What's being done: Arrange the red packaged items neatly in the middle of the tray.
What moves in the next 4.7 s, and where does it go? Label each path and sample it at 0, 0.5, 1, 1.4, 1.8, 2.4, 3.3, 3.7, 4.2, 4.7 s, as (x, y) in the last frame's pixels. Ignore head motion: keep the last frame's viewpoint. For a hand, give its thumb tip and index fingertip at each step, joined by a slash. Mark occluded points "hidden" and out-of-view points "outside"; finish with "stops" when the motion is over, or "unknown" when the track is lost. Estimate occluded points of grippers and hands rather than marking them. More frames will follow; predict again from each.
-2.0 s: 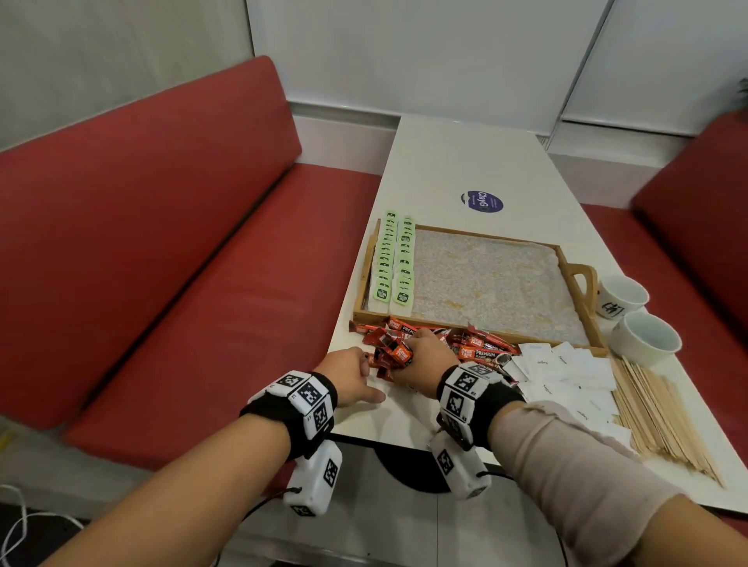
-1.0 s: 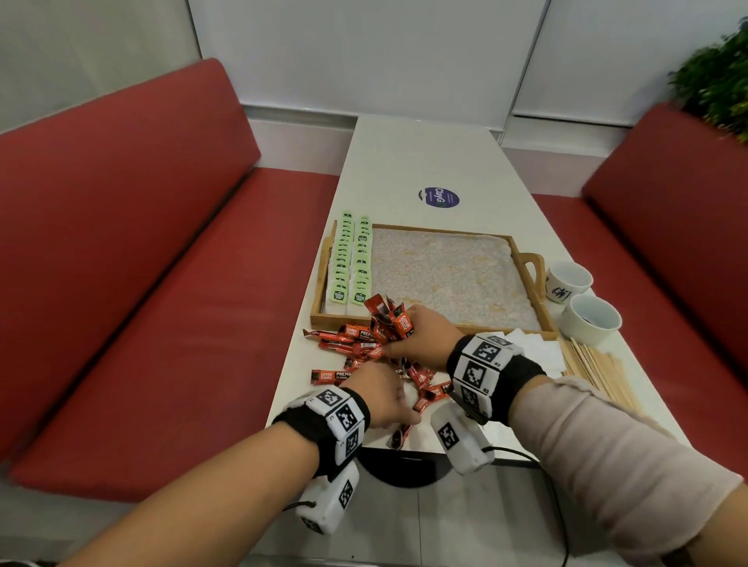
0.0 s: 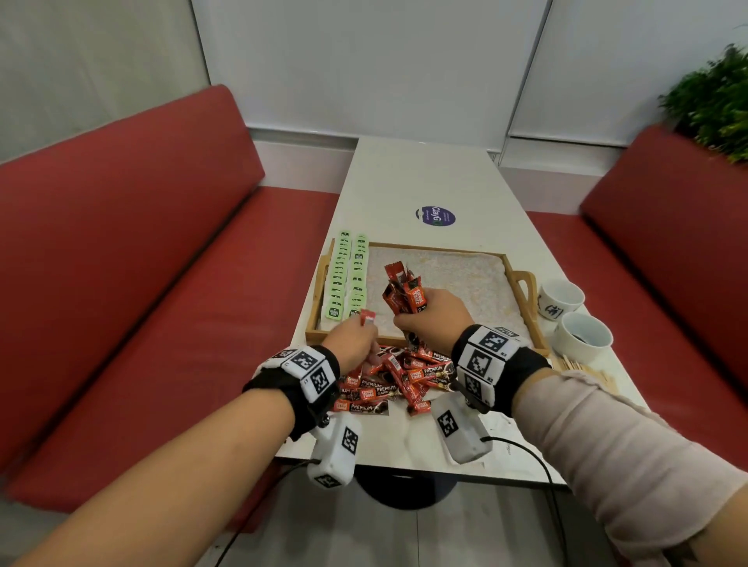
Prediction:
bunch of red coffee sachets: (404, 291) (381, 281) (360, 272) (338, 254) (321, 244) (327, 248) (341, 221) stops
red coffee sachet: hidden hidden hidden hidden hidden (351, 212) (381, 226) (382, 232) (381, 233) (377, 216)
left hand: (372, 325)/(378, 338) (413, 279)/(412, 286) (374, 252)/(380, 255) (345, 235)/(350, 241) (336, 226)/(344, 243) (350, 223)/(338, 245) (361, 211)/(348, 207) (358, 213)/(345, 213) (359, 214)/(346, 216) (363, 204)/(353, 215)
right hand: (397, 319)/(407, 321) (372, 303)/(373, 315) (342, 296)/(350, 268) (328, 272)/(352, 253) (331, 253)/(350, 251) (378, 236)/(377, 235) (403, 236)/(402, 238) (402, 247)/(401, 247) (399, 244)/(408, 240) (365, 221)/(371, 228)

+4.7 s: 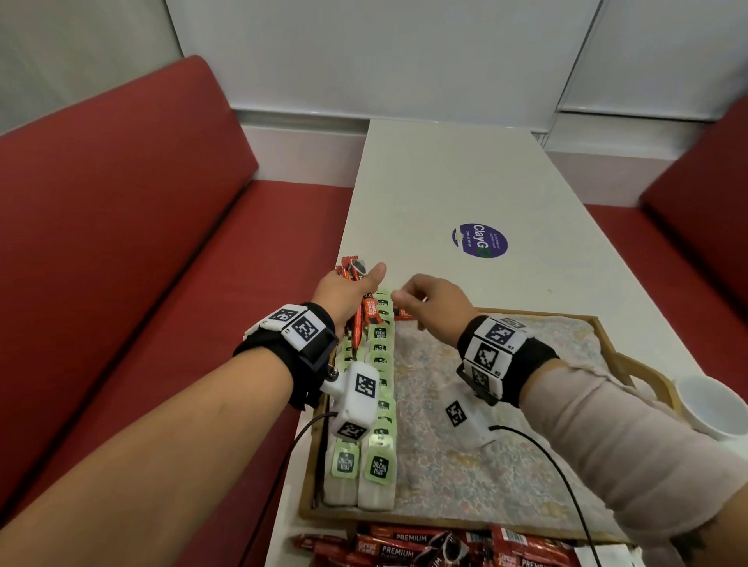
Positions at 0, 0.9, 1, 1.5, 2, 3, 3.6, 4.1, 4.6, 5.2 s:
red coffee sachet: hidden (411, 298) (418, 294) (423, 319) (418, 319) hidden hidden (415, 320) stops
red coffee sachet: hidden hidden hidden hidden hidden (385, 307) (424, 318) (418, 326) stops
left hand: (389, 264)/(373, 277) (400, 276)/(381, 289) (393, 274)/(376, 286) (392, 272)/(376, 282) (383, 271)/(371, 288) (369, 235)/(339, 270) (367, 261)/(355, 270) (364, 265)/(356, 273) (362, 280)/(369, 285) (373, 284)/(381, 295)
right hand: (392, 291)/(402, 299) (437, 290)/(434, 290) (443, 293)/(442, 293) (449, 319)/(446, 316) (441, 315)/(444, 314) (403, 328)/(401, 317) (451, 323)/(447, 320) (441, 326)/(439, 321) (423, 318)/(438, 312) (374, 330)/(367, 314)

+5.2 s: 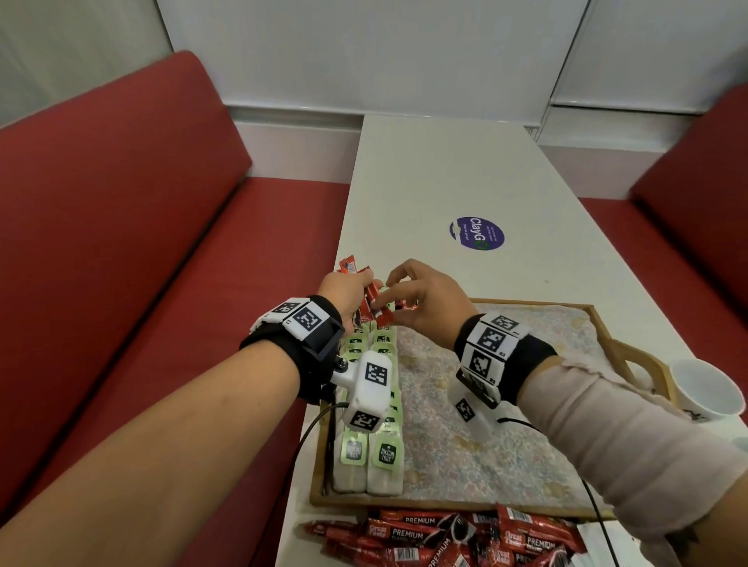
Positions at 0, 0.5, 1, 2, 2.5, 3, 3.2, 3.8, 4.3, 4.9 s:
bunch of red coffee sachets: (362, 292) (357, 278) (369, 269) (354, 267) (352, 268) (359, 281) (365, 286) (365, 299) (352, 291) (353, 289)
red coffee sachet: (379, 304) (408, 264) (420, 276) (418, 297) (418, 324) stops
red coffee sachet: hidden hidden hidden hidden hidden hidden hidden (402, 279) (400, 300) (424, 325)
left hand: (375, 276)/(383, 287) (380, 263)/(377, 265) (394, 282)/(384, 272) (386, 272)/(371, 264) (382, 272)/(367, 264) (370, 255)/(371, 271) (372, 260)/(378, 270) (384, 266)/(390, 274) (383, 289)/(364, 279) (377, 272)/(366, 275)
right hand: (378, 321)/(370, 305) (429, 250)/(427, 255) (447, 260)/(440, 263) (437, 300)/(431, 298) (438, 321)/(436, 315) (422, 301)/(431, 298) (398, 285)/(404, 288) (415, 305)/(427, 303) (411, 311)/(419, 298) (447, 325)/(448, 321)

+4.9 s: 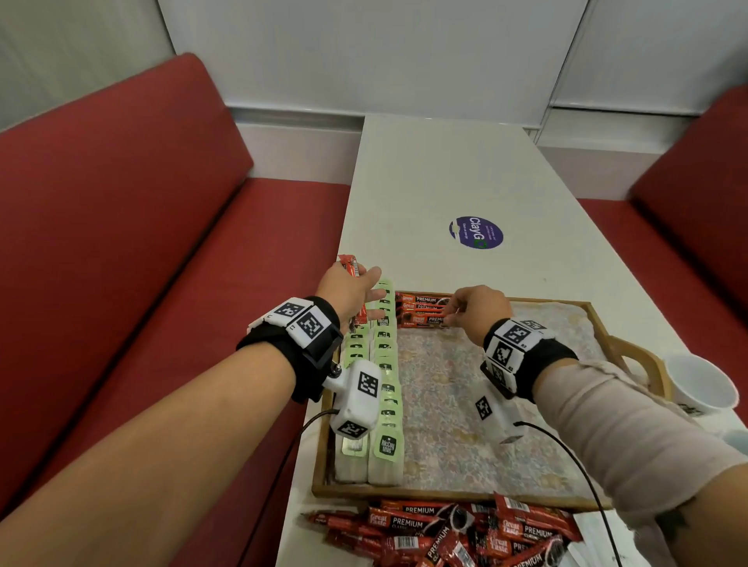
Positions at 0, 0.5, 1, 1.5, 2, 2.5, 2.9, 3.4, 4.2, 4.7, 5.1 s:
bunch of red coffee sachets: (354, 285) (353, 286) (361, 291) (371, 293) hidden hidden hidden hidden hidden hidden hidden
red coffee sachet: hidden hidden hidden (388, 282) (401, 303) (403, 301) (424, 323) (420, 333) stops
red coffee sachet: hidden hidden hidden hidden (358, 287) (358, 286) (349, 277) (349, 276) (377, 294) (415, 316) (428, 340)
left hand: (378, 269)/(367, 271) (376, 268)/(370, 274) (373, 266)/(385, 270) (386, 261)/(404, 263) (382, 295)/(392, 291) (383, 287)/(392, 282) (370, 270)/(372, 281) (371, 267)/(373, 280) (363, 246)/(397, 257) (403, 309)/(400, 300) (394, 321)/(402, 317)
right hand: (446, 321)/(447, 318) (439, 328)/(441, 325) (418, 302)/(432, 298) (389, 308)/(400, 313) (400, 321)/(415, 305) (409, 309)/(420, 310) (451, 332)/(449, 324) (442, 338)/(441, 328) (383, 299)/(390, 314) (423, 325)/(428, 316) (449, 346)/(453, 339)

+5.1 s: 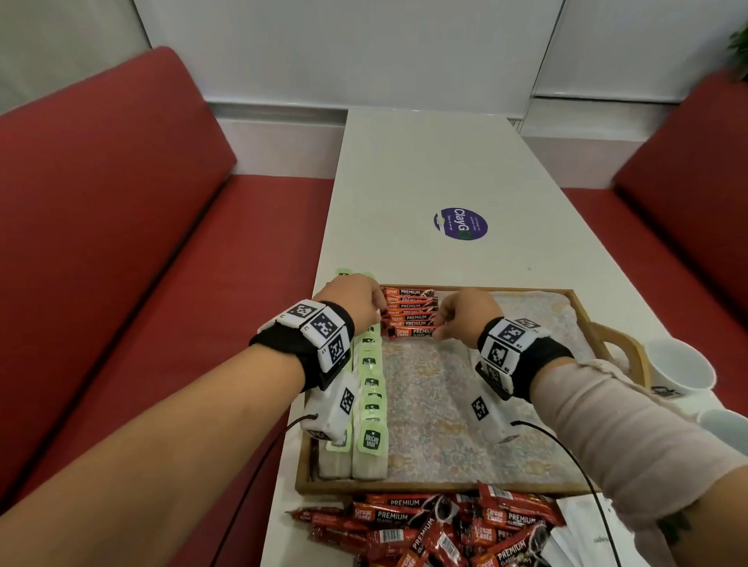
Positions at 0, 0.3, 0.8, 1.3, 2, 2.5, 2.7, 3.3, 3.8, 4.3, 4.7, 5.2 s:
small bunch of red coffee sachets: hidden hidden hidden hidden hidden (397, 515) (401, 507) (390, 463) (369, 479) (361, 506) (359, 516) (340, 436)
red coffee sachet: hidden hidden hidden hidden hidden hidden hidden hidden hidden hidden (400, 561) (421, 483)
left hand: (377, 315)/(385, 310) (387, 323)/(391, 322) (399, 330)/(400, 325) (393, 370)/(389, 361) (378, 506)/(384, 491) (379, 534)/(385, 513) (386, 533)/(386, 496) (399, 484)/(408, 464) (390, 500)/(384, 505) (378, 529)/(373, 539) (382, 547)/(362, 556) (368, 443)/(372, 438)
right hand: (434, 337)/(438, 330) (428, 339)/(432, 330) (426, 335)/(442, 316) (409, 360)/(422, 345) outside/(396, 532) (429, 531)/(406, 514) (424, 508)/(407, 492) (399, 468)/(399, 461) (387, 494)/(409, 508) outside outside (413, 502)/(425, 473)

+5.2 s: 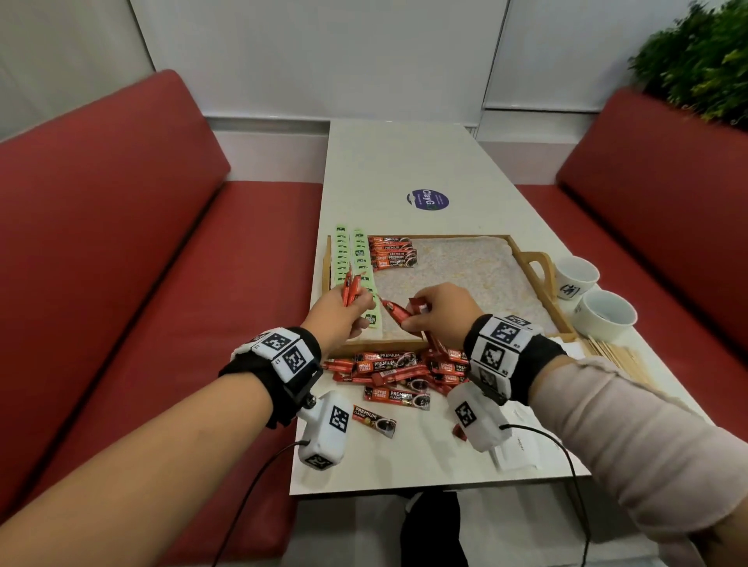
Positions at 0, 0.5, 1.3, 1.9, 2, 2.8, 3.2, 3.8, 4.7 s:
small bunch of red coffee sachets: (352, 290) (361, 259) (372, 240) (384, 246) (381, 242) (377, 226) (360, 223) (348, 219) (354, 216)
red coffee sachet: (403, 316) (409, 305) (414, 272) (411, 255) (410, 249) (409, 208) (393, 226) (388, 268) hidden
left hand: (370, 291)/(371, 293) (384, 266)/(382, 262) (391, 250)/(385, 246) (407, 265)/(396, 256) (400, 257)/(391, 254) (402, 230)/(390, 239) (382, 224)/(374, 232) (369, 220)/(361, 227) (377, 214)/(367, 223)
right hand: (399, 323)/(406, 313) (382, 287)/(383, 285) (404, 238)/(398, 251) (412, 228)/(412, 241) (414, 224)/(412, 240) (404, 218)/(409, 220) (401, 237)/(402, 233) (401, 265)/(396, 263) (366, 240)/(375, 245)

